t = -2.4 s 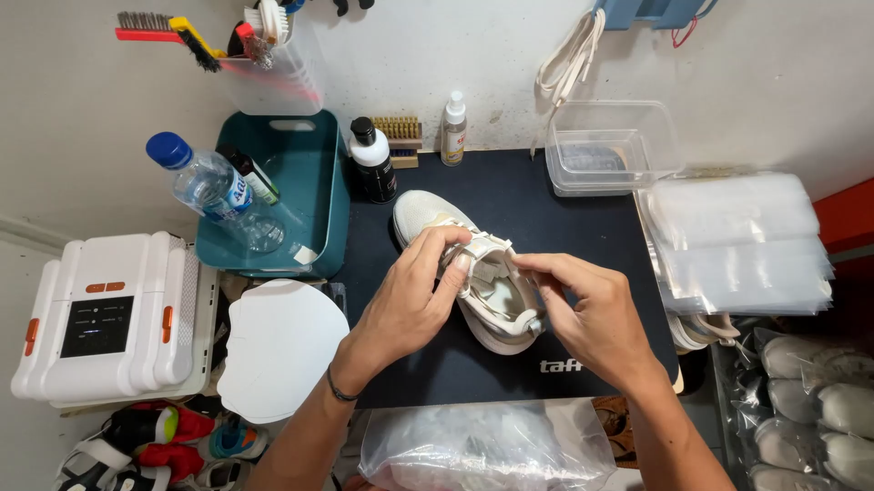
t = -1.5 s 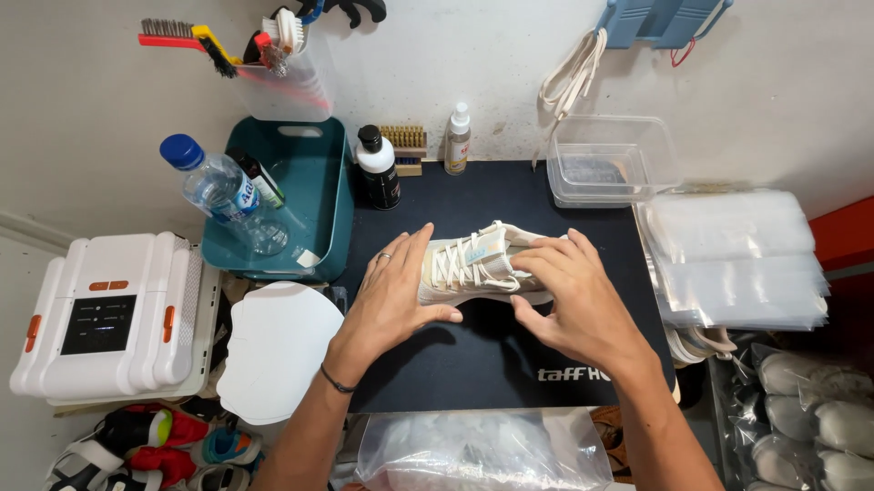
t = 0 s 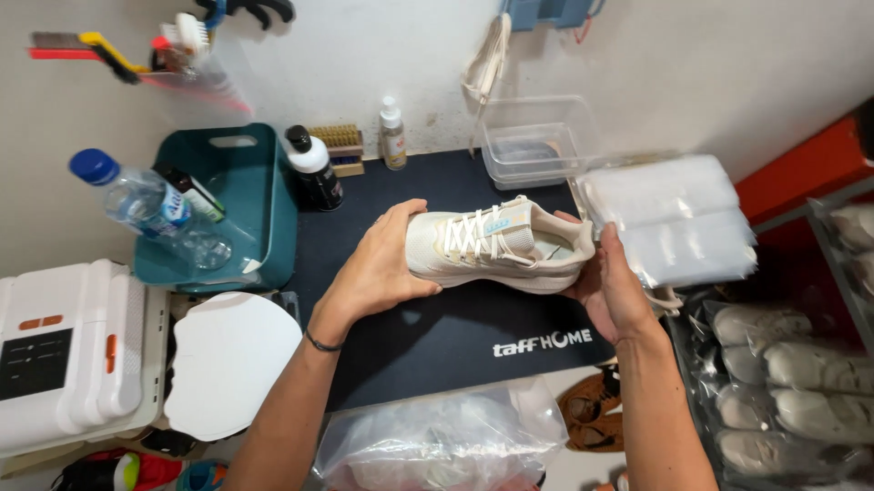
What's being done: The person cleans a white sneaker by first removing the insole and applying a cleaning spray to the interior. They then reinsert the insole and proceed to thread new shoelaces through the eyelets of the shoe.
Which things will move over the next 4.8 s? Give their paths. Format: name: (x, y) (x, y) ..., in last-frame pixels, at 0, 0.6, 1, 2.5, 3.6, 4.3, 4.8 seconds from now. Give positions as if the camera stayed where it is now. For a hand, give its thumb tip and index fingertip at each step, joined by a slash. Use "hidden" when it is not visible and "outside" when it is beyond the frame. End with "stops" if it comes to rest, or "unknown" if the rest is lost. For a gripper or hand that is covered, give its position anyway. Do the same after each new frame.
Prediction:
white sneaker with laces: (494, 247) (578, 264) (614, 254) (690, 301) stops
white sneaker without laces: (652, 302) (652, 302) (652, 302) (652, 302) (661, 299) (686, 315) (757, 367)
left hand: (433, 290)/(422, 204) (518, 285)/(533, 204) (573, 249)/(560, 183) (669, 331)/(649, 317) (669, 330)/(649, 316) (672, 331)/(647, 319) (675, 314)/(689, 288)
right hand: (614, 223)/(557, 216) (683, 275)/(645, 250) (734, 292)/(702, 267) (731, 303)/(722, 298) (718, 291)/(687, 298) (739, 321)/(730, 333) (864, 413)/(849, 412)

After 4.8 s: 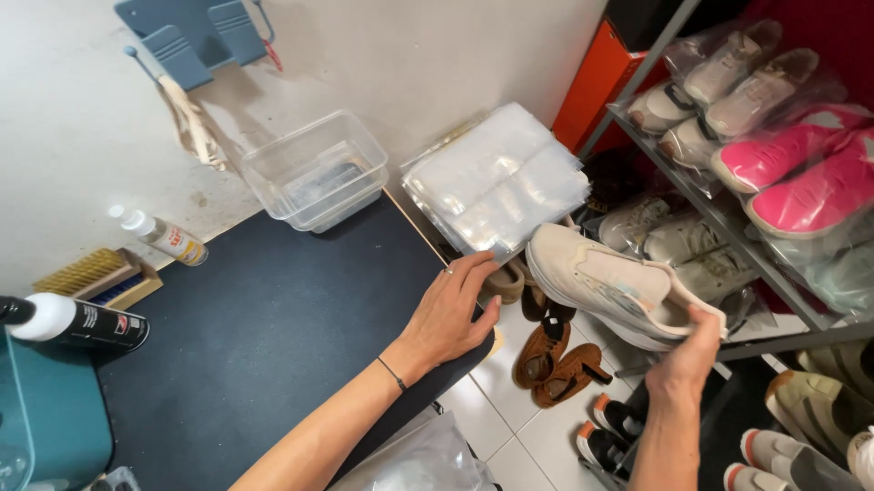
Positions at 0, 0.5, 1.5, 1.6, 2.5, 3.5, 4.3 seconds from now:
white sneaker without laces: (615, 288) (259, 344) (39, 418) (25, 424) (101, 392) outside outside
left hand: (498, 297)/(498, 267) (185, 357)/(186, 329) (167, 398)/(121, 352) (218, 415)/(154, 330) (216, 433)/(143, 366) outside outside
right hand: (690, 300)/(688, 298) (385, 283)/(386, 271) (218, 296)/(233, 309) (187, 357)/(196, 332) (226, 267)/(210, 264) (181, 281)/(122, 252) (94, 272)/(52, 117)

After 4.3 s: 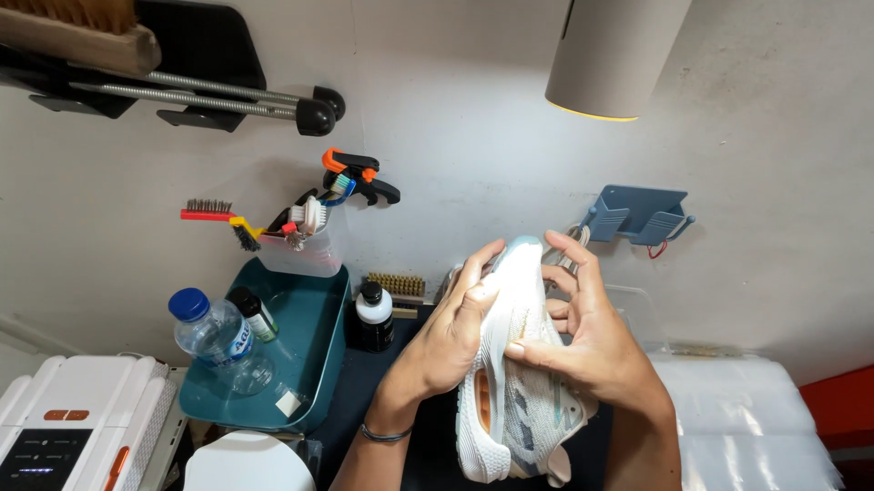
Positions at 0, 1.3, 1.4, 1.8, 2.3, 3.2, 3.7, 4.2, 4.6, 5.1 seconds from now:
white sneaker without laces: (519, 361) (493, 380) (491, 379) (486, 374) (482, 365) (475, 363) (475, 366) (492, 366) stops
left hand: (482, 279)/(503, 244) (470, 253)/(495, 295) (483, 257)/(503, 289) (500, 262)/(509, 284) (467, 254)/(487, 269) (482, 269)/(497, 253) (518, 332)/(509, 279) (453, 243)/(496, 261) (476, 256)/(501, 263) (521, 336)/(485, 246)
right hand: (510, 351)/(548, 237) (535, 266)/(530, 269) (532, 265)/(528, 267) (551, 267)/(522, 264) (528, 298)/(517, 241) (507, 346)/(509, 246) (483, 379)/(504, 249) (512, 360)/(522, 259) (499, 380)/(514, 254) (526, 369)/(509, 266)

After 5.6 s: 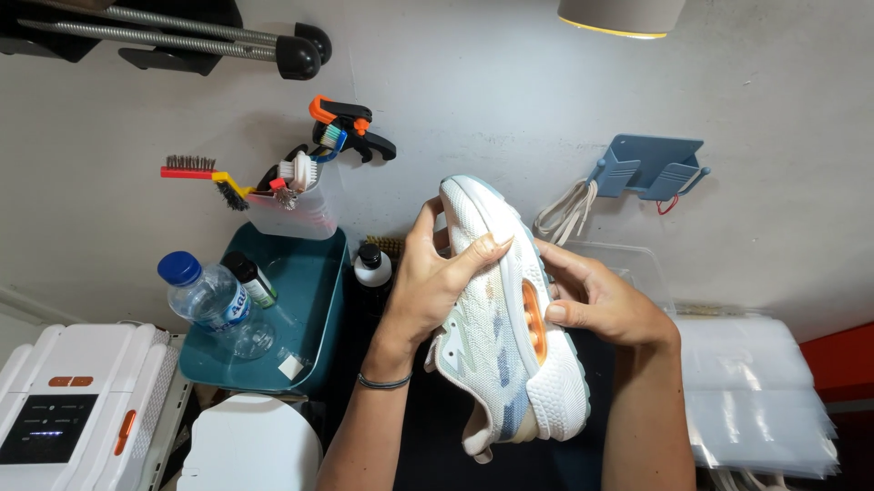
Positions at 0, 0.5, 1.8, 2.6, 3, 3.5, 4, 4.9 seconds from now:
white sneaker without laces: (505, 316) (507, 318) (486, 396) (473, 402) (466, 402) (474, 405) (465, 429) (465, 427)
left hand: (507, 242)/(471, 197) (509, 236)/(467, 198) (389, 363)/(385, 377) (380, 379)/(386, 382) (370, 373)/(379, 394) (400, 376)/(402, 374) (460, 396)/(444, 415) (450, 377)/(465, 393)
right hand: (541, 309)/(516, 235) (542, 298)/(513, 239) (559, 325)/(518, 351) (596, 371)/(587, 366) (464, 419)/(440, 408) (492, 426)/(499, 393) (478, 433)/(479, 435) (496, 381)/(497, 354)

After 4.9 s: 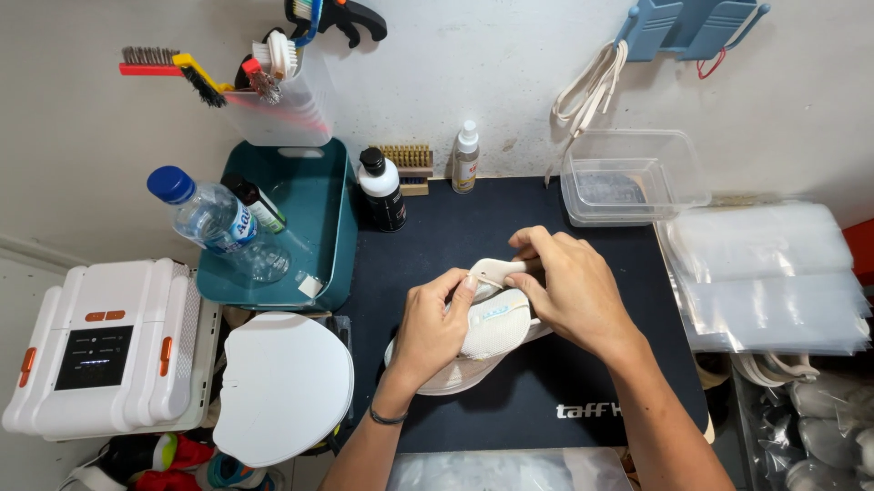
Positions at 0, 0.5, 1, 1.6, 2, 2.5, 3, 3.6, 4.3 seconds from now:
white sneaker without laces: (485, 325) (487, 324) (485, 325) (478, 328) (478, 332) (475, 336) (474, 346) (465, 324) (462, 315)
left hand: (466, 277)/(483, 292) (465, 277)/(483, 291) (453, 301)/(452, 313) (481, 365)/(473, 323) (480, 287)/(447, 218) (461, 268)/(485, 227) (472, 276)/(497, 241) (468, 256)/(508, 237) (484, 243)/(491, 217)
right hand: (514, 278)/(514, 252) (514, 276)/(519, 251) (531, 278)/(529, 288) (488, 331)/(495, 373) (495, 279)/(509, 236) (508, 293)/(510, 241) (509, 273)/(508, 240) (506, 275)/(512, 240) (510, 239)/(496, 222)

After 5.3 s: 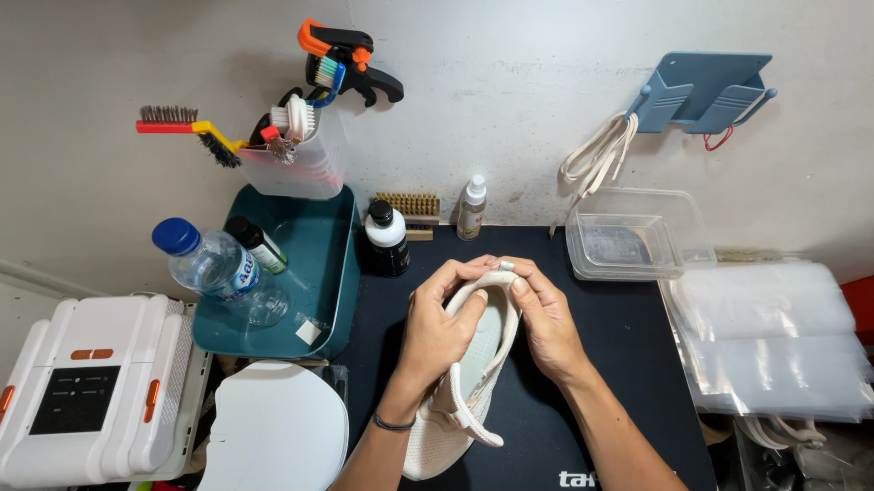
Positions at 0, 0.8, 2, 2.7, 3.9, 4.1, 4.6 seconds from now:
white sneaker without laces: (464, 368) (468, 375) (512, 380) (516, 390) (492, 402) (493, 375) (472, 373)
left hand: (482, 295)/(494, 272) (510, 299)/(511, 283) (489, 267)/(505, 261) (538, 300)/(533, 294) (479, 257)/(480, 291) (439, 286)/(468, 271) (470, 390)/(433, 339)
right hand: (514, 279)/(491, 269) (503, 330)/(509, 280) (584, 371)/(554, 285) (589, 363)/(544, 290) (555, 304)/(504, 306) (557, 299)/(506, 288) (552, 302)/(520, 271)

